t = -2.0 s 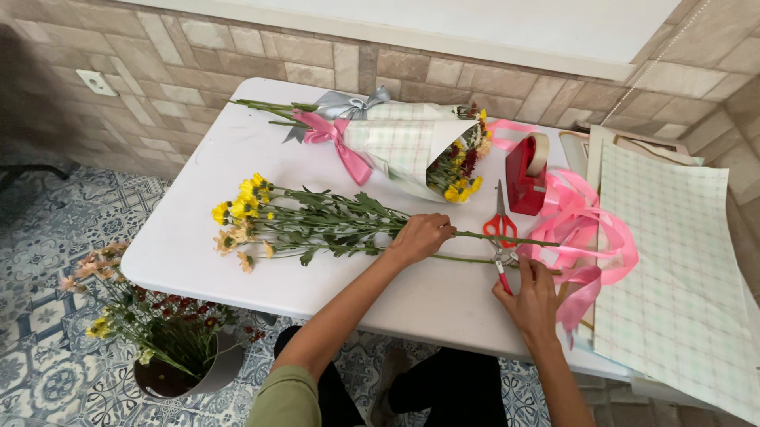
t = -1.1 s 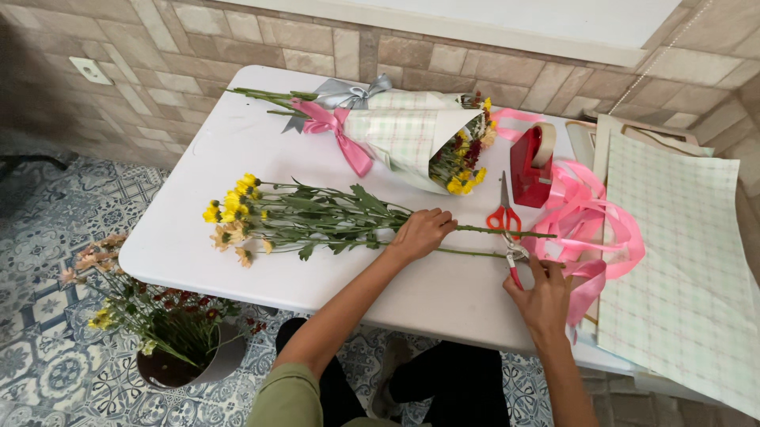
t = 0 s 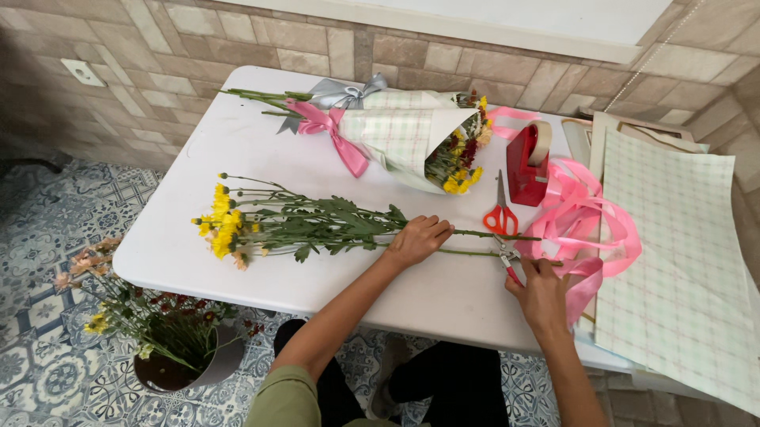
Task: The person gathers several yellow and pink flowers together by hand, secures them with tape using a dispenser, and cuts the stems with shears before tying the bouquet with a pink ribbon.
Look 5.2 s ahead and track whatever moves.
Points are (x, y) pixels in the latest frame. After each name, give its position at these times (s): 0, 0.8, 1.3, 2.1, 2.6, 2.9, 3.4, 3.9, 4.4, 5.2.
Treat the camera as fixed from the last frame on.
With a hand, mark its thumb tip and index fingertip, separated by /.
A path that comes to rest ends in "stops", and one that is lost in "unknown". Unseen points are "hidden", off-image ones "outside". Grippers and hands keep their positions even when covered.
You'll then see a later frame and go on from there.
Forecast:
red-handled pruning shears: (511, 261) (503, 259) (489, 259) (481, 255) (485, 254) (477, 255) (477, 258) (498, 255) (512, 253) (499, 230)
bunch of yellow and peach flowers: (330, 224) (332, 215) (332, 216) (331, 216) (329, 219) (331, 220) (329, 222) (332, 216) (330, 216) (337, 208)
left hand: (450, 229)/(446, 233) (449, 224)/(447, 226) (449, 227)/(449, 230) (451, 228)/(448, 231) (451, 231)/(447, 232) (449, 234)/(447, 235) (447, 236)/(445, 239) (447, 234)/(443, 237) (441, 235)/(440, 239) (433, 236)/(438, 225)
right hand: (511, 277)/(522, 258) (504, 276)/(527, 250) (489, 273)/(506, 249) (484, 271)/(497, 250) (481, 275)/(505, 254) (472, 276)/(494, 253) (472, 275)/(489, 259) (488, 275)/(519, 250) (499, 269)/(534, 242) (487, 245)/(514, 222)

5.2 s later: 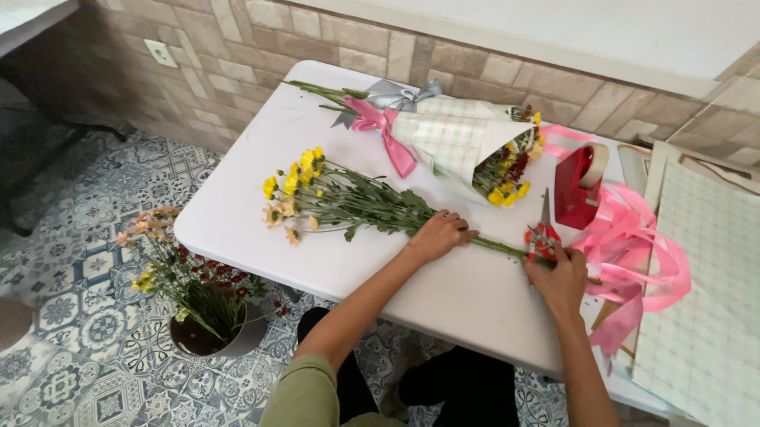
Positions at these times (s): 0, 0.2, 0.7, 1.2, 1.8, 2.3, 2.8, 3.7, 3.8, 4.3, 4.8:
bunch of yellow and peach flowers: (374, 205) (377, 205) (383, 194) (404, 195) stops
yellow flower sprig: (159, 291) (159, 291) (159, 291) (159, 291) (159, 291) (159, 291) (161, 291) (140, 276) (141, 267) (150, 235) (317, 218)
left hand: (469, 245)/(475, 234) (468, 254)/(473, 231) (424, 231)/(421, 233) (320, 301)/(323, 297) (203, 325)/(207, 323) (182, 297)/(152, 308) (178, 298)/(174, 299) (159, 295)/(164, 289) (160, 285)/(163, 281) (189, 249)/(190, 243) (334, 238)/(334, 233)
right hand: (524, 261)/(555, 242) (523, 262)/(556, 244) (519, 255)/(549, 237) (391, 242)/(396, 227) (231, 315)/(228, 314) unknown

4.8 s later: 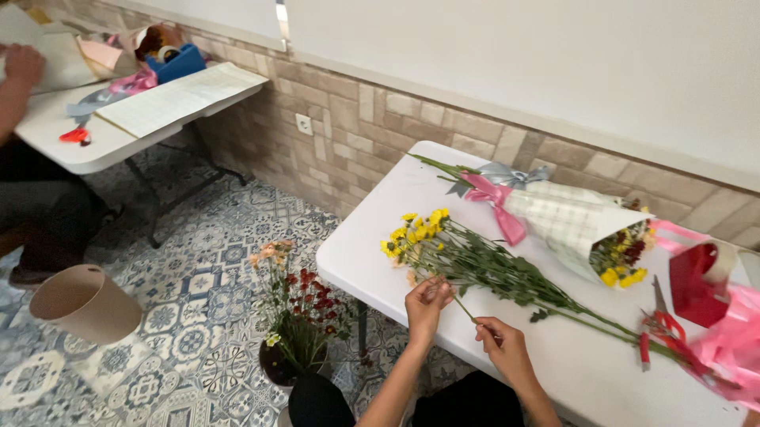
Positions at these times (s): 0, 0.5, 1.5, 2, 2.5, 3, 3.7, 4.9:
yellow flower sprig: (430, 267) (479, 284) (500, 272) (482, 268) (471, 258) stops
peach flower stem: (274, 273) (274, 273) (274, 273) (274, 273) (274, 273) (274, 273) (277, 271) (292, 272)
left hand: (446, 286)/(444, 282) (508, 299)/(506, 298) (534, 279)/(532, 279) (522, 281)/(519, 291) (499, 293)/(501, 305) (341, 307)/(349, 318) (281, 304)/(274, 297) (287, 295)/(287, 296)
right hand: (479, 328)/(472, 324) (560, 335)/(554, 328) (573, 304)/(571, 302) (560, 298)/(557, 294) (517, 299)/(521, 284) (355, 307)/(349, 299) (326, 346)/(322, 348) (291, 315)/(289, 313)

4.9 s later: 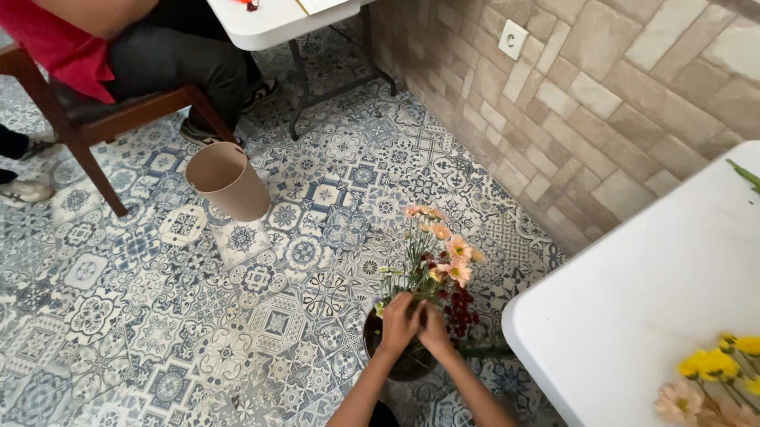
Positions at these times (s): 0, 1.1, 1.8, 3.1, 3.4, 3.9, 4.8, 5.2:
bunch of yellow and peach flowers: (718, 385) (718, 385) (718, 385) (718, 385) (747, 404) (728, 399) (734, 409) (713, 388)
peach flower stem: (439, 279) (473, 285) outside outside outside outside hidden hidden
left hand: (421, 301)/(421, 302) (463, 329)/(466, 322) outside outside outside outside outside outside
right hand: (413, 312)/(411, 308) (449, 335)/(444, 325) outside outside outside outside outside outside

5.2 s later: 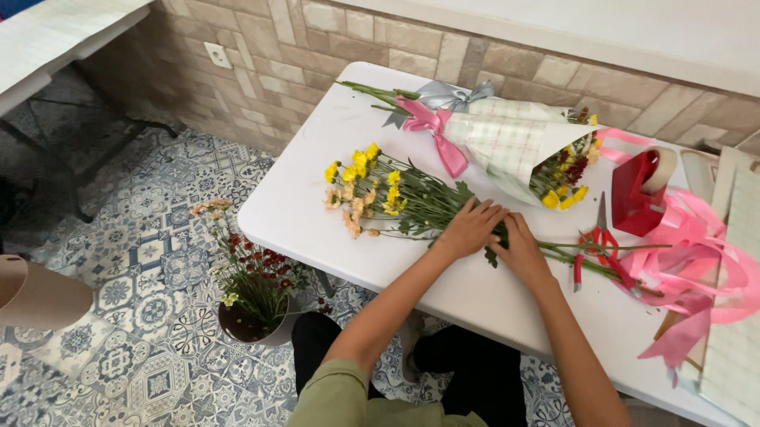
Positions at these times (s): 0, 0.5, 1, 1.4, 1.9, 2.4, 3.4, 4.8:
red-handled pruning shears: (588, 256) (589, 254) (628, 270) (594, 301) (587, 300) (590, 301) (666, 321) (699, 317)
left hand: (502, 240)/(505, 210) (500, 241)/(512, 223) (489, 228)/(507, 222) (491, 226)/(497, 231) (504, 249)/(499, 239) (554, 259)/(556, 256) (542, 245)/(551, 244) (544, 250)/(550, 251)
right hand: (491, 242)/(499, 213) (566, 263)/(589, 251) (627, 283)/(631, 275) (601, 333)/(598, 311) (582, 329)/(586, 308) (577, 329)/(596, 289) (632, 309)/(638, 300) (668, 307)/(659, 312)

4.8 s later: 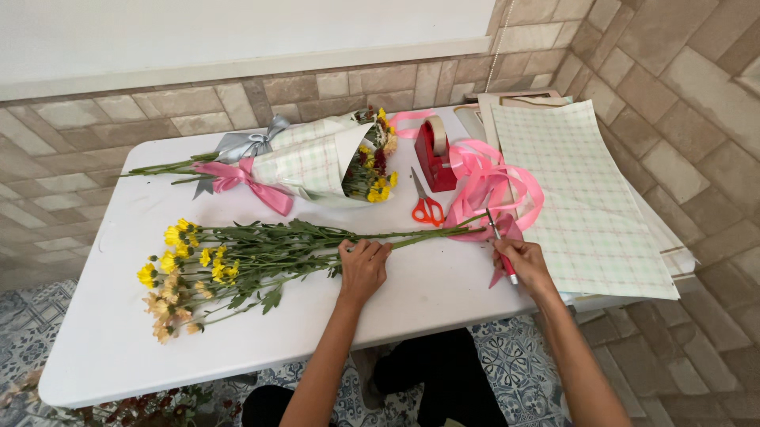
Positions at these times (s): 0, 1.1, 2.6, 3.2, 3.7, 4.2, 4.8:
red-handled pruning shears: (501, 247) (468, 270) (416, 276) (401, 295) stops
yellow flower sprig: hidden hidden (272, 264) (284, 252) (288, 260) (293, 272) (274, 241)
left hand: (386, 248)/(391, 246) (392, 240)/(389, 227) (365, 262)/(373, 261) (378, 263)/(382, 271) (322, 262)/(320, 254) (321, 290)/(299, 274) (220, 223)/(236, 224)
right hand: (494, 241)/(492, 248) (463, 276)/(475, 261) (429, 289)/(438, 256) (387, 270)/(380, 249) (394, 247)/(390, 248) (407, 241)/(394, 243) (382, 217)/(375, 214)

